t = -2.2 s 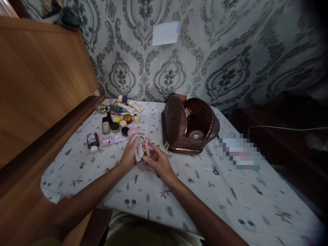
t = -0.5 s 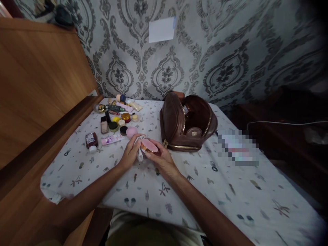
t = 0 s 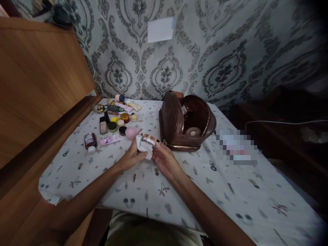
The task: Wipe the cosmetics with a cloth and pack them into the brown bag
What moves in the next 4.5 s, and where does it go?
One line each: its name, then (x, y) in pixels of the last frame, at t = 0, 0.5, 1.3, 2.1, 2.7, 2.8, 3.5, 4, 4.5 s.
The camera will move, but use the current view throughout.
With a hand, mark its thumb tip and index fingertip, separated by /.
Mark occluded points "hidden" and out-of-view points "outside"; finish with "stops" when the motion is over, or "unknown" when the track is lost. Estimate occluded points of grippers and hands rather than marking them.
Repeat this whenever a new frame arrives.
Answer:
white cloth: (144, 147) (140, 145) (139, 146) (137, 147) (137, 148) (135, 147) (138, 148) (135, 147) (134, 144)
pink-lidded cosmetic jar: (149, 141) (152, 142) (151, 145) (149, 146) (149, 146) (147, 146) (149, 146) (147, 146) (146, 152)
left hand: (149, 151)/(143, 131) (139, 139)/(139, 134) (139, 138)/(141, 136) (138, 137)/(141, 139) (140, 138)/(141, 147) (138, 137)/(138, 146) (142, 141)/(143, 145) (141, 139)/(145, 139) (140, 138)/(141, 136)
right hand: (154, 142)/(150, 140) (152, 146)/(157, 139) (152, 146)/(152, 141) (153, 144)/(149, 140) (155, 143)/(151, 142) (155, 143)/(151, 142) (155, 143)/(154, 141) (153, 143)/(153, 143) (145, 156)/(144, 143)

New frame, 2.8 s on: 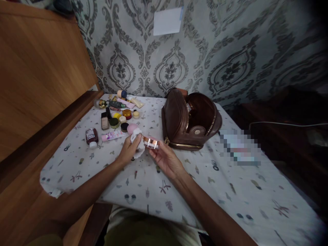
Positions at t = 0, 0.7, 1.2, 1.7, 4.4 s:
pink-lidded cosmetic jar: (151, 143) (152, 143) (150, 144) (149, 149) (207, 95)
left hand: (141, 133)/(140, 143) (145, 138)/(146, 142) (144, 135)/(148, 137) (143, 135)/(144, 133) unknown
right hand: (159, 140)/(154, 139) (159, 141)/(158, 139) (157, 140)/(156, 140) (148, 153)/(147, 140) (212, 98)/(205, 90)

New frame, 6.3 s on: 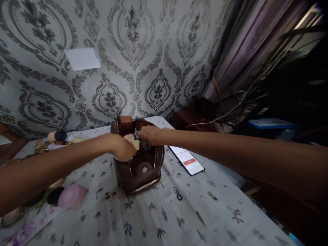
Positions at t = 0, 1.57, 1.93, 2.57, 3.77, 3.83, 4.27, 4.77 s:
white cloth: hidden (127, 153) (127, 154) hidden (134, 141) (135, 137) (91, 183) (64, 242)
left hand: (125, 156)/(125, 161) (132, 152)/(134, 149) (132, 150)/(133, 148) unknown
right hand: (147, 142)/(142, 139) (148, 142)/(140, 140) (146, 141)/(140, 139) (131, 173)/(126, 169) (131, 229)/(132, 231) (131, 229)/(132, 230) (131, 227)/(132, 230) (136, 207)/(129, 209)

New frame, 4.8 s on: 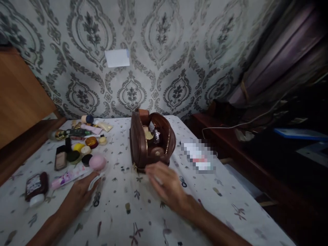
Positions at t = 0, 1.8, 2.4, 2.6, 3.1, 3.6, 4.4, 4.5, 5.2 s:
white cloth: (93, 188) (54, 137) (48, 144) (46, 147) (75, 217) (98, 203) (93, 198) (96, 199) (91, 203)
frosted jar with gold lid: hidden hidden (59, 134) (44, 133) (97, 186) (102, 187) (109, 188) (109, 188) (105, 191)
left hand: (97, 179)/(101, 176) (53, 139)/(60, 132) (58, 136)/(61, 133) (52, 135)/(45, 130) (96, 199)/(99, 175) (105, 183)/(111, 177) (99, 199)/(106, 174) (103, 198)/(108, 176) (96, 187)/(102, 186)

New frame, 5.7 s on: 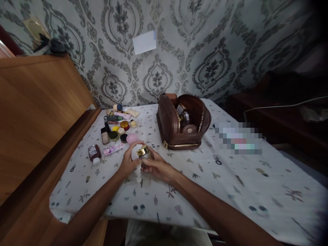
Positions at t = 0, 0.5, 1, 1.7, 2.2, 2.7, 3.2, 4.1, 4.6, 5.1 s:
white cloth: (136, 161) (135, 160) (138, 163) (137, 164) (136, 163) (134, 162) (141, 165) (137, 167) (140, 169) (141, 166)
frosted jar with gold lid: (143, 153) (143, 155) (140, 150) (143, 152) (144, 155) (141, 154) (142, 153) (144, 158) (184, 104) (187, 104)
left hand: (142, 157)/(142, 144) (134, 145)/(139, 147) (135, 145)/(137, 142) (138, 148)/(140, 143) (136, 146)/(139, 146) (129, 143)/(137, 141) (142, 155)/(141, 145) (137, 147)/(142, 149) (145, 150)/(149, 157) (147, 150)/(149, 157)
right hand: (143, 160)/(140, 145) (142, 154)/(142, 150) (144, 150)/(145, 146) (144, 151)/(145, 143) (141, 154)/(143, 149) (145, 150)/(142, 149) (143, 152)/(146, 153) (141, 166)/(141, 150) (180, 114)/(191, 96) (185, 112)/(191, 96)

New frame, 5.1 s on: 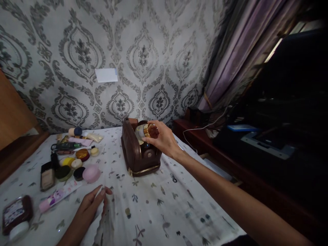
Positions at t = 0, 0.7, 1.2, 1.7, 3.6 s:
left hand: (107, 187)/(110, 194) (110, 190)/(112, 195) (112, 189)/(113, 196) (111, 190)/(114, 196) (111, 195)/(113, 197)
right hand: (143, 139)/(146, 125) (146, 149)/(144, 147) (134, 137)/(135, 136) (138, 151)/(136, 146) (140, 140)/(141, 136)

